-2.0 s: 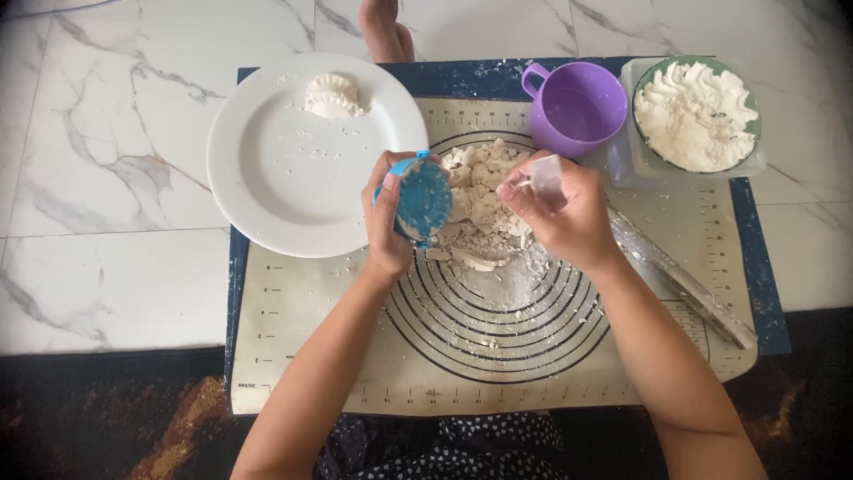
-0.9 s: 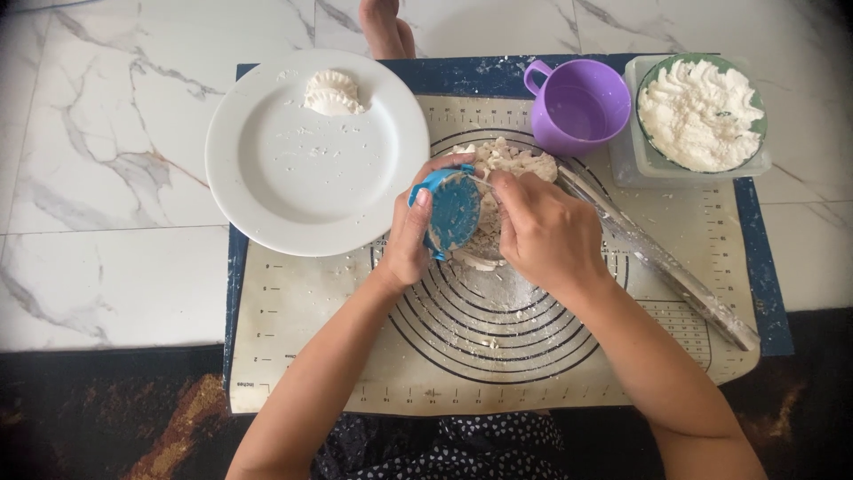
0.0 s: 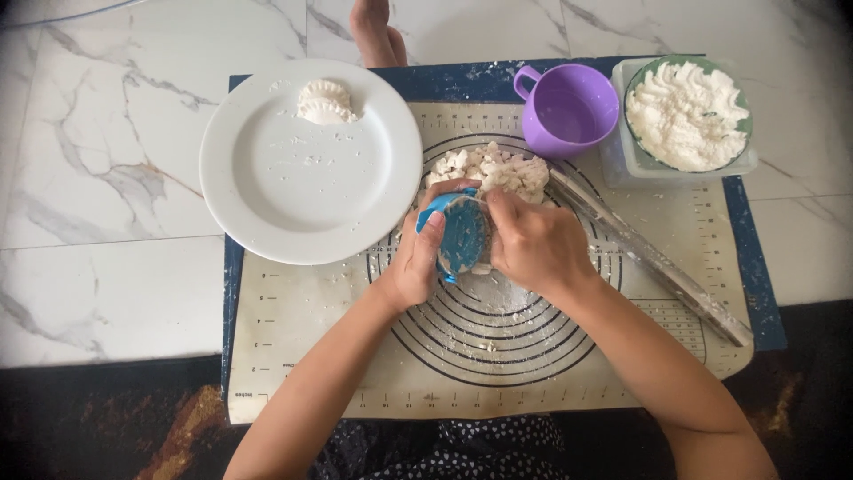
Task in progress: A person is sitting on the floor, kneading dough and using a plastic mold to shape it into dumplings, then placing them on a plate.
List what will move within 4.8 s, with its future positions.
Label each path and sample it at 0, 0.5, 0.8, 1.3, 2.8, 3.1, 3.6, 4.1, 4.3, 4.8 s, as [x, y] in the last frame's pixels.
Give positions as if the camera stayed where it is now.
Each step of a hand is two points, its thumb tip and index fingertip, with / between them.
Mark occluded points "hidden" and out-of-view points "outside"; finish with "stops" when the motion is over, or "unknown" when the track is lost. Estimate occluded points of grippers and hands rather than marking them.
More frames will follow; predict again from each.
blue plastic dumpling mold: [458, 233] [454, 235] [458, 235] [459, 241] [446, 277] [448, 281] [445, 286] [442, 288] [440, 288] [436, 292]
translucent plastic knife: [480, 201] [593, 231] [594, 224] [589, 217] [586, 215] [585, 215] [582, 217] [582, 222] [578, 218] [564, 214]
left hand: [437, 217]/[477, 182] [446, 213]/[482, 186] [451, 213]/[480, 187] [453, 217]/[479, 199] [444, 193]/[471, 227] [449, 203]/[471, 222] [451, 205]/[473, 230] [451, 206]/[471, 225] [450, 208]/[470, 226] [459, 223]/[473, 220]
right hand: [516, 213]/[493, 198] [515, 207]/[488, 198] [510, 200]/[487, 196] [496, 202]/[492, 205] [514, 220]/[455, 212] [504, 220]/[462, 224] [494, 223]/[462, 230] [469, 234]/[466, 235] [464, 235]/[464, 236] [448, 256]/[464, 249]

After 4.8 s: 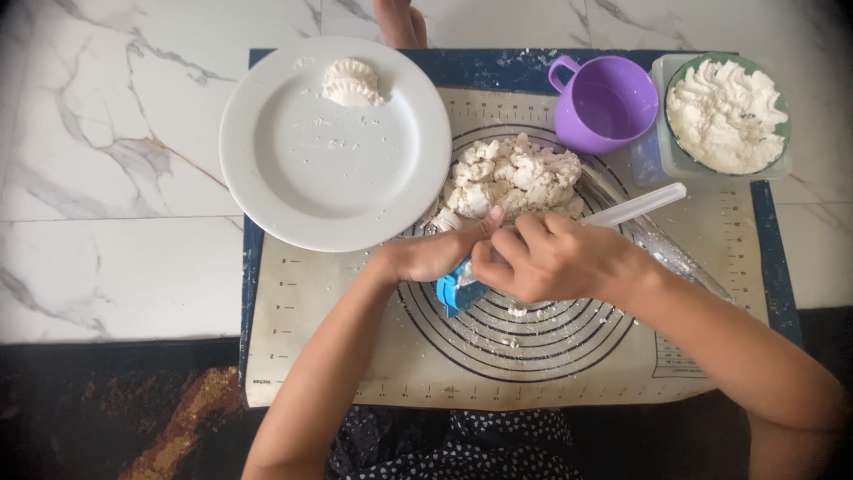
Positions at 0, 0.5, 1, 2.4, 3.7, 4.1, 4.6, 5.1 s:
blue plastic dumpling mold: [460, 287] [458, 201] [455, 190] [448, 200] [463, 205] [460, 203] [451, 208] [423, 178]
translucent plastic knife: [609, 216] [632, 199] [458, 223] [601, 257] [615, 232] [600, 241] [589, 260] [595, 250]
left hand: [492, 218]/[499, 215] [441, 167]/[499, 149] [459, 193]/[488, 126] [429, 200]/[470, 129] [455, 214]/[495, 144] [461, 215]/[494, 151] [477, 224]/[488, 168] [386, 160]/[416, 101]
right hand: [483, 252]/[497, 246] [488, 224]/[515, 213] [476, 224]/[466, 222] [487, 229]/[476, 229] [485, 245]/[489, 232] [478, 244]/[476, 239] [483, 239]/[464, 238] [482, 223]/[472, 226]

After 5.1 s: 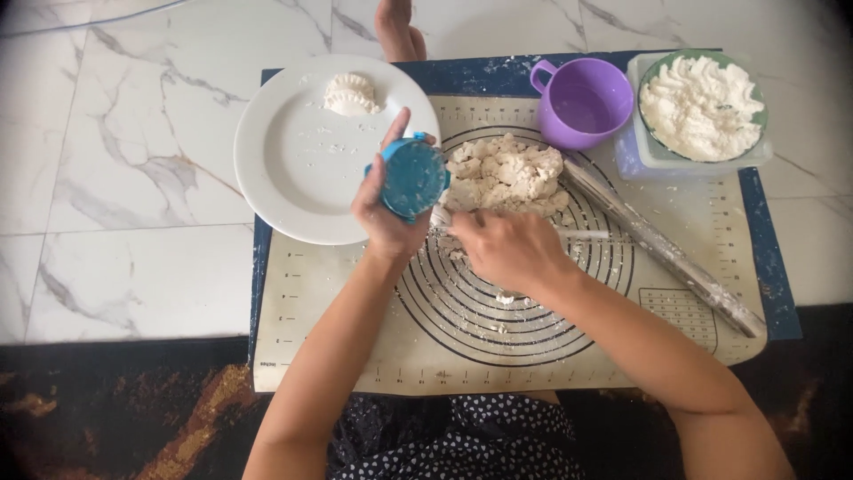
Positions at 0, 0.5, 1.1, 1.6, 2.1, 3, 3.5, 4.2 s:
blue plastic dumpling mold: [411, 177] [383, 151] [388, 155] [384, 162] stops
translucent plastic knife: [570, 235] [536, 139] [577, 160] [613, 209] stops
small lump of dough: hidden hidden hidden hidden [482, 171] [503, 163] [492, 178] [499, 167]
left hand: [374, 162]/[401, 109] [332, 132]/[346, 91] [386, 136]/[344, 107] [369, 141]/[335, 106] [369, 142]/[339, 104] [401, 193]/[400, 116] [428, 188]/[402, 107] [426, 171]/[412, 118]
right hand: [471, 219]/[463, 223] [539, 136]/[537, 136] [595, 171]/[591, 163] [486, 195]/[475, 156] [478, 181]/[473, 160] [517, 162]/[499, 141] [495, 188]/[486, 159] [501, 184]/[494, 159]

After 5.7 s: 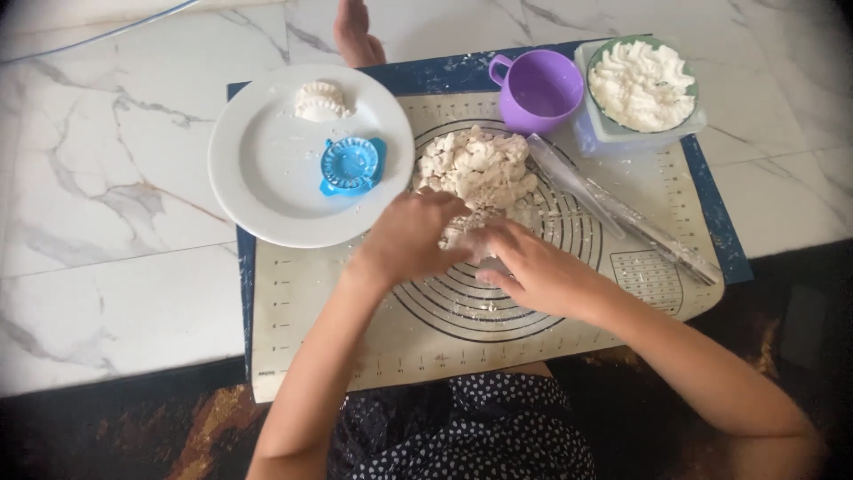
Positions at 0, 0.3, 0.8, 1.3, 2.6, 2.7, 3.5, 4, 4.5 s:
small lump of dough: hidden hidden hidden hidden [495, 256] [498, 249] [490, 256] [485, 253] [470, 235]
left hand: [467, 247]/[465, 213] [453, 273]/[443, 228] [440, 251]/[443, 230] [454, 221]/[459, 208] [478, 249]/[466, 212] [481, 278]/[476, 233] [491, 294]/[485, 239] [476, 261]/[482, 246] [454, 234]/[468, 223]
right hand: [481, 270]/[478, 243] [495, 274]/[477, 237] [480, 256]/[469, 233] [485, 239]/[468, 226] [512, 256]/[497, 245] [510, 251]/[495, 236] [504, 286]/[488, 224] [495, 254]/[481, 233] [488, 230]/[477, 223]

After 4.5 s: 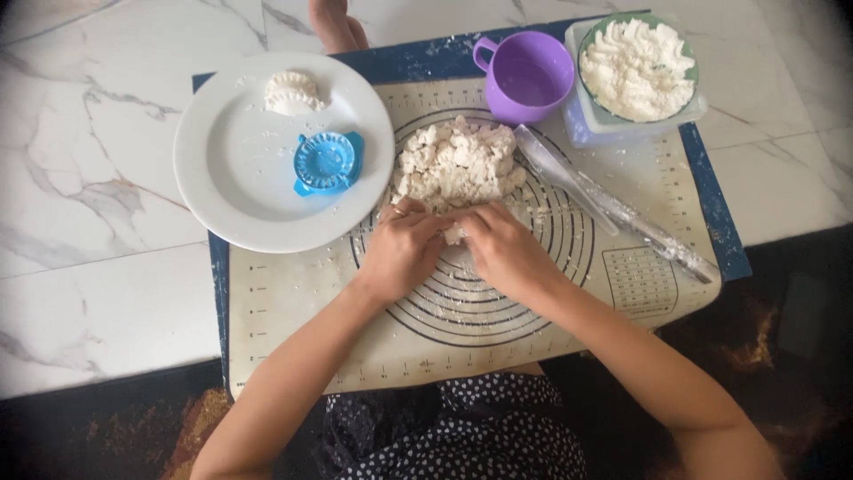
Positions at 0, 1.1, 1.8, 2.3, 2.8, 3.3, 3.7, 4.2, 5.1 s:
white round plate: [284, 152] [284, 152] [284, 152] [284, 152] [284, 152] [284, 152] [284, 152] [284, 152] [302, 155]
low blue table: [458, 191] [458, 191] [471, 193] [467, 194] [469, 192] [468, 200] [480, 196] [478, 197] [482, 209]
left hand: [437, 233]/[452, 221] [407, 213]/[394, 181] [423, 96]/[412, 70] [426, 94]/[412, 75] [426, 90]/[416, 72] [421, 81]/[419, 72] [421, 75]/[415, 69] [438, 68]/[418, 67] [229, 125]/[194, 136]
right hand: [473, 228]/[462, 221] [662, 67]/[697, 15] [648, 84]/[666, 47] [658, 64]/[667, 42] [657, 54]/[671, 37] [660, 40]/[674, 33] outside/[676, 0] [685, 15]/[687, 12] [613, 18]/[621, 6]

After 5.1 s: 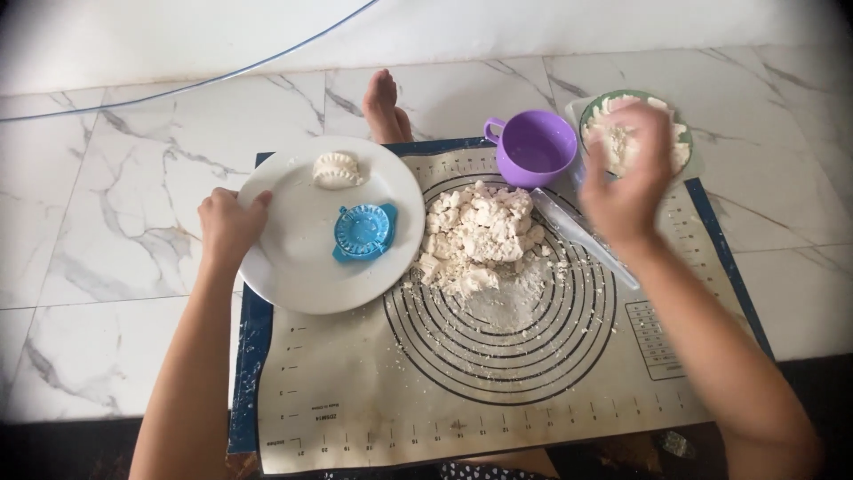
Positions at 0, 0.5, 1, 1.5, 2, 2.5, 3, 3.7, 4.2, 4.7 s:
white round plate: [331, 224] [298, 211] [299, 225] [296, 219] [304, 215] stops
left hand: [271, 196]/[241, 204] [236, 187]/[208, 193] [244, 221]/[227, 201] [241, 229]/[225, 214] [252, 224]/[232, 212] [221, 206]/[191, 230] [472, 295]/[450, 256] [472, 300]/[459, 273] [464, 313]/[461, 279] [470, 320]/[465, 289]
right hand: [598, 121]/[603, 114] [526, 177]/[527, 167] [401, 167]/[399, 157] [386, 153]/[383, 152] [415, 208]/[414, 193] [435, 199]/[432, 201] [480, 243]/[476, 244] [480, 275]/[479, 271] [482, 301]/[474, 280] [484, 311]/[476, 288]

